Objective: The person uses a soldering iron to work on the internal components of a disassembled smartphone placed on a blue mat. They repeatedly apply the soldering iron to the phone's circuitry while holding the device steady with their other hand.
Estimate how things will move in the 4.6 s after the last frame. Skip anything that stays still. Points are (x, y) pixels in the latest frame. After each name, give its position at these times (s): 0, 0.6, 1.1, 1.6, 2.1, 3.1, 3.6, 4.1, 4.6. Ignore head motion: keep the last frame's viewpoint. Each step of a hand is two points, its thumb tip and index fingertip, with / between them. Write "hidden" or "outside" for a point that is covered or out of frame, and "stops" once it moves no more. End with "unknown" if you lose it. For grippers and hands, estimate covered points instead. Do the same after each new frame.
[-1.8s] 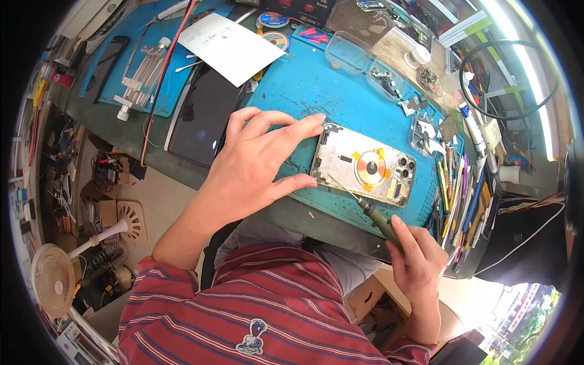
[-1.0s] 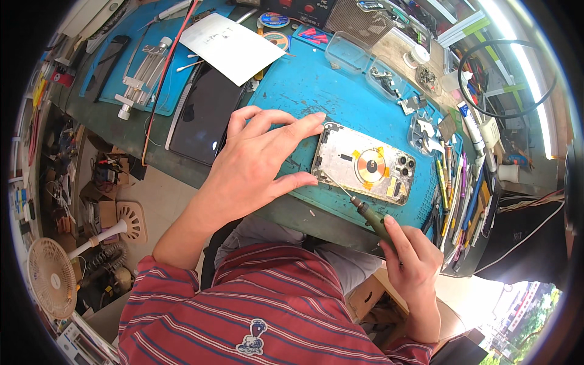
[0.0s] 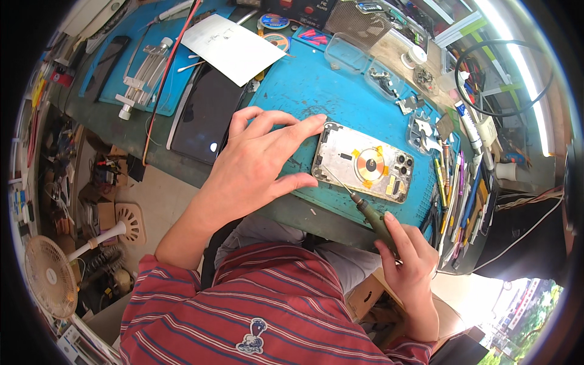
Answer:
green-handled rotary tool (soldering-iron-like): (374, 220) (311, 244) (297, 242) (272, 250) (264, 248) (218, 255) (212, 252) (228, 249) (221, 235)
black cutting pliers: (432, 216) (432, 216) (373, 263) (318, 273) (306, 275) (280, 284) (277, 285) (284, 266) (283, 263)
left hand: (306, 184)/(320, 117) (321, 237)/(340, 213) (304, 242)/(316, 242) (296, 256)/(296, 242) (287, 254)/(294, 245) (274, 277)/(246, 268) (271, 276)/(233, 268) (255, 258)/(251, 243) (239, 239)/(240, 236)
right hand: (378, 245)/(386, 214) (402, 231)/(438, 214) (367, 276)/(371, 242) (301, 280)/(322, 244) (289, 279)/(306, 259) (272, 290)/(278, 272) (275, 290)/(281, 278) (289, 274)/(293, 256) (292, 271)/(294, 256)

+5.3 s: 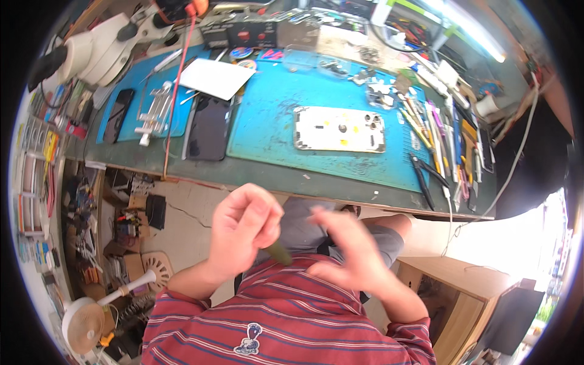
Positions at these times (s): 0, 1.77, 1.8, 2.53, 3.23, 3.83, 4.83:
green-handled rotary tool (soldering-iron-like): (272, 246) (379, 257) (381, 257) (378, 275) (371, 277) (366, 273) (363, 270)
disassembled smartphone: (339, 130) hidden hidden hidden (333, 125) (360, 104) (316, 95)
left hand: (263, 203)/(275, 214) (315, 121)/(347, 89) (321, 126)/(351, 94) (316, 136)/(325, 116) (304, 139)/(330, 108) (346, 93)/(363, 82) (330, 81)/(326, 64)
right hand: (312, 263)/(322, 207) (369, 268)/(372, 258) (369, 270)/(372, 260) (368, 291)/(371, 278) (360, 288)/(362, 281) (356, 282)/(358, 276) (353, 279)/(355, 274)

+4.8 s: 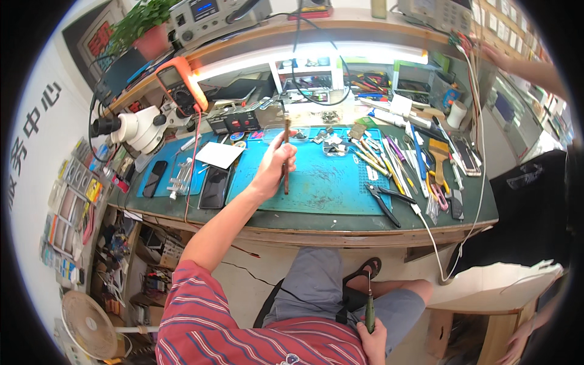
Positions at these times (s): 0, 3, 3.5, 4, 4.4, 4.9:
green-handled rotary tool (soldering-iron-like): (370, 315) hidden (413, 215) (348, 166) (354, 179) (376, 178)
disassembled smartphone: (287, 157) hidden (304, 185) (309, 181) (306, 189) (311, 191)
right hand: (358, 324)/(362, 321) (339, 320)/(349, 295) (416, 236)/(413, 200) (354, 184)/(341, 156) (354, 195)/(354, 177) (368, 201)/(372, 170)

